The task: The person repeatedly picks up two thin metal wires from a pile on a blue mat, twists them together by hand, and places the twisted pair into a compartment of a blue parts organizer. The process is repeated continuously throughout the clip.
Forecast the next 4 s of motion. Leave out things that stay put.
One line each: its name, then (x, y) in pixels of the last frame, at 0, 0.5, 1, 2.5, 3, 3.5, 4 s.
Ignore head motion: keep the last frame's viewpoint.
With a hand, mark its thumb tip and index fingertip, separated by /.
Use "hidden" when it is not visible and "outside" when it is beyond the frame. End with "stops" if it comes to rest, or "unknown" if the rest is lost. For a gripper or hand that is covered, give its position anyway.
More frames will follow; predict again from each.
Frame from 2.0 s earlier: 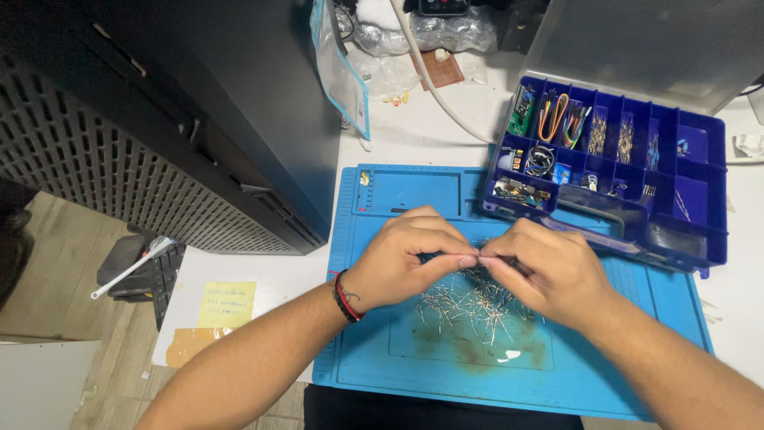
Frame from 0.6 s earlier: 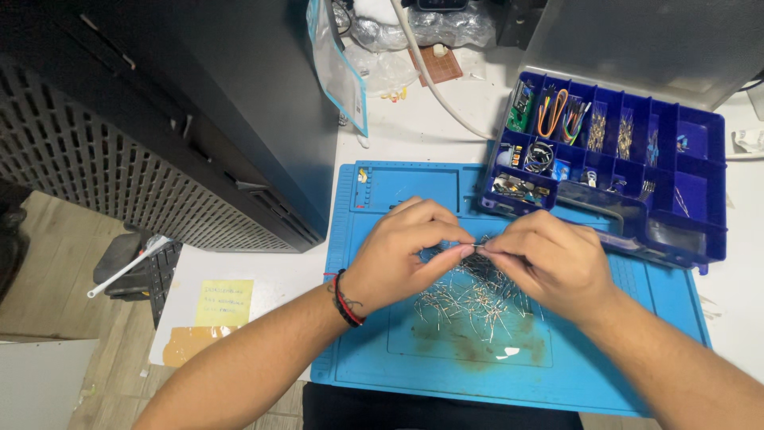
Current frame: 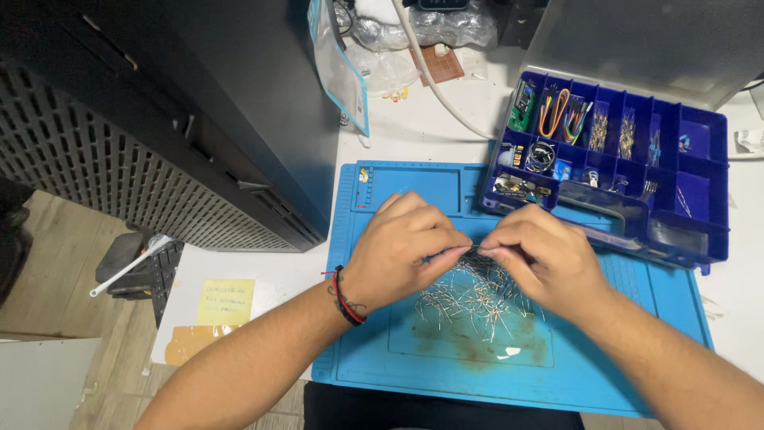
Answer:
thin metal wire piece: hidden hidden hidden hidden (463, 261) (472, 248) (469, 248)
left hand: (462, 247)/(467, 244) (461, 245)/(464, 244) (471, 255)/(475, 252) (452, 270)/(451, 257) (460, 268)/(452, 257) (465, 251)/(463, 253) (462, 250)/(463, 248)
right hand: (485, 246)/(483, 246) (489, 245)/(487, 245) (479, 253)/(478, 245) (473, 274)/(483, 266) (469, 265)/(477, 264) (479, 254)/(478, 247) (479, 247)/(476, 245)

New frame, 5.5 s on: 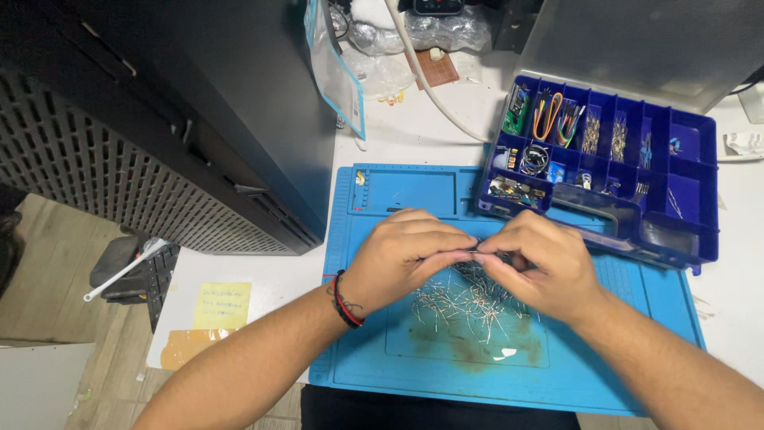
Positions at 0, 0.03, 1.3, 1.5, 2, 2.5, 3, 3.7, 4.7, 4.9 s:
thin metal wire piece: (474, 251) (474, 251) (474, 248) (476, 251) (476, 252) (616, 124) hidden hidden hidden hidden
left hand: (467, 253)/(477, 247) (467, 254)/(477, 248) (465, 252)/(476, 248) (469, 254)/(478, 250) (467, 254)/(475, 254) (447, 224)/(447, 222) (437, 233)/(461, 227) (454, 272)/(452, 259) (466, 263)/(466, 259) (466, 262)/(467, 247)
right hand: (477, 252)/(481, 250) (478, 252)/(481, 250) (482, 248)/(482, 248) (481, 252)/(483, 250) (483, 251)/(480, 250) (633, 143)/(633, 131) (535, 215)/(534, 198) (481, 261)/(487, 261) (477, 251)/(471, 251) (480, 251)/(482, 251)

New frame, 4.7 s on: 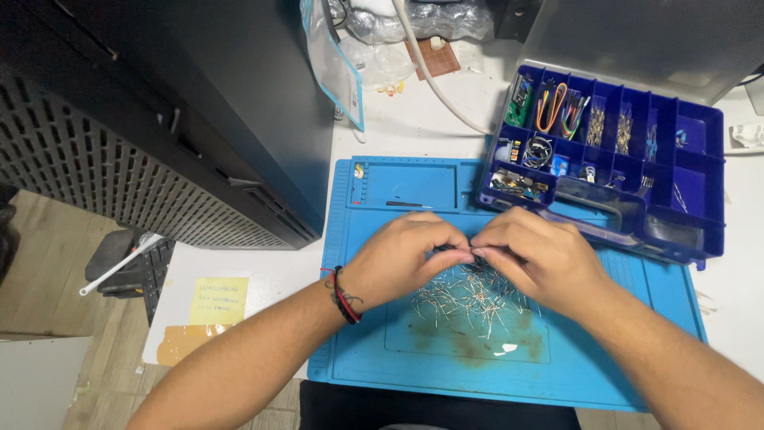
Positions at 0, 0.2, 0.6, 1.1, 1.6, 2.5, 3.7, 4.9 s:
left hand: (467, 257)/(467, 253) (468, 256)/(469, 242) (464, 242)/(472, 239) (465, 246)/(469, 248) (462, 240)/(466, 238) (464, 251)/(470, 248) stops

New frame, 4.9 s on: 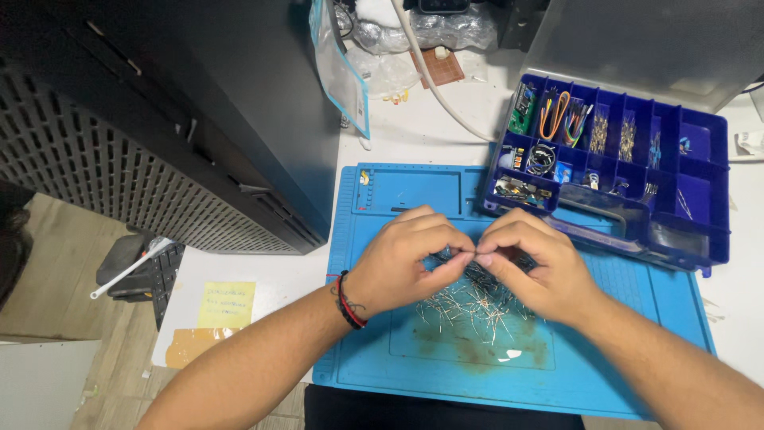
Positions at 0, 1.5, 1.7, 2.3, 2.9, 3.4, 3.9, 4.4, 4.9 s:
thin metal wire piece: (475, 254) (481, 252) (484, 255) (475, 260) (481, 257) (477, 256) (477, 262) (480, 261) (524, 202)
left hand: (471, 255)/(475, 256) (473, 254)/(479, 247) (470, 255)/(476, 234) (468, 260)/(474, 233) (474, 258)/(480, 253) (469, 258)/(475, 253) (474, 263)/(472, 259) (472, 262)/(479, 261) (455, 230)/(456, 232)
right hand: (479, 255)/(479, 253) (485, 256)/(486, 255) (484, 255)/(483, 254) (480, 258)/(478, 256) (484, 257)/(486, 258) (481, 259)/(485, 261) (483, 260)/(483, 262) (484, 261)/(485, 261) (537, 196)/(540, 195)

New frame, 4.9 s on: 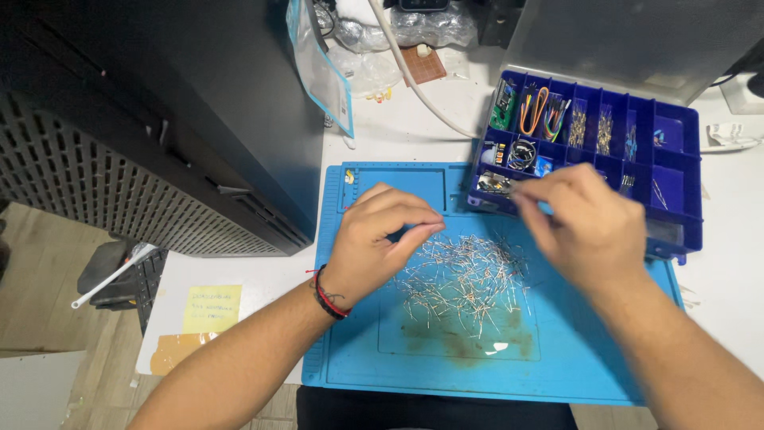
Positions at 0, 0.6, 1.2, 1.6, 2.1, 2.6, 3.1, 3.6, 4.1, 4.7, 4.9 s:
left hand: (439, 225)/(440, 228) (451, 246)/(454, 239) (437, 266)/(439, 256) (447, 253)/(440, 253) (454, 252)/(455, 244) (451, 253)/(451, 251) (447, 246)/(449, 244) (452, 252)/(456, 251) (450, 247)/(453, 243) (457, 253)/(455, 243) (456, 252)/(454, 244)
right hand: (519, 190)/(522, 188) (612, 134)/(625, 124) (475, 269)/(475, 250) (462, 267)/(463, 243) (471, 251)/(474, 247) (470, 249)/(469, 248) (479, 241)/(479, 243) (468, 252)/(468, 249) stops

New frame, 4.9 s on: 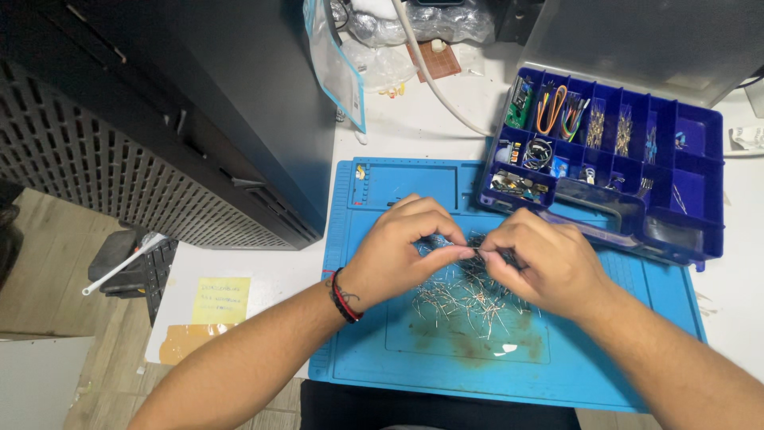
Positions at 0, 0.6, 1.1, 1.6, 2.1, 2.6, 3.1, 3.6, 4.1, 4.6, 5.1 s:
thin metal wire piece: (476, 250) (478, 250) (478, 254) (475, 249) (474, 251) (514, 202) hidden hidden hidden hidden hidden
left hand: (469, 251)/(466, 244) (470, 253)/(468, 249) (471, 256)/(478, 255) (469, 253)/(469, 246) (468, 254)/(468, 252) (461, 239)/(460, 218) (465, 245)/(465, 237) (443, 270)/(471, 246) (430, 316)/(434, 273) (436, 277)/(430, 274) (436, 259)/(449, 235)
right hand: (481, 252)/(483, 249) (490, 250)/(491, 246) (482, 256)/(478, 253) (482, 250)/(481, 246) (481, 251)/(480, 250) (523, 198)/(531, 195) (639, 135)/(643, 123) (500, 253)/(497, 236) (473, 285)/(475, 257) (469, 271)/(478, 264) (475, 274)/(472, 248)

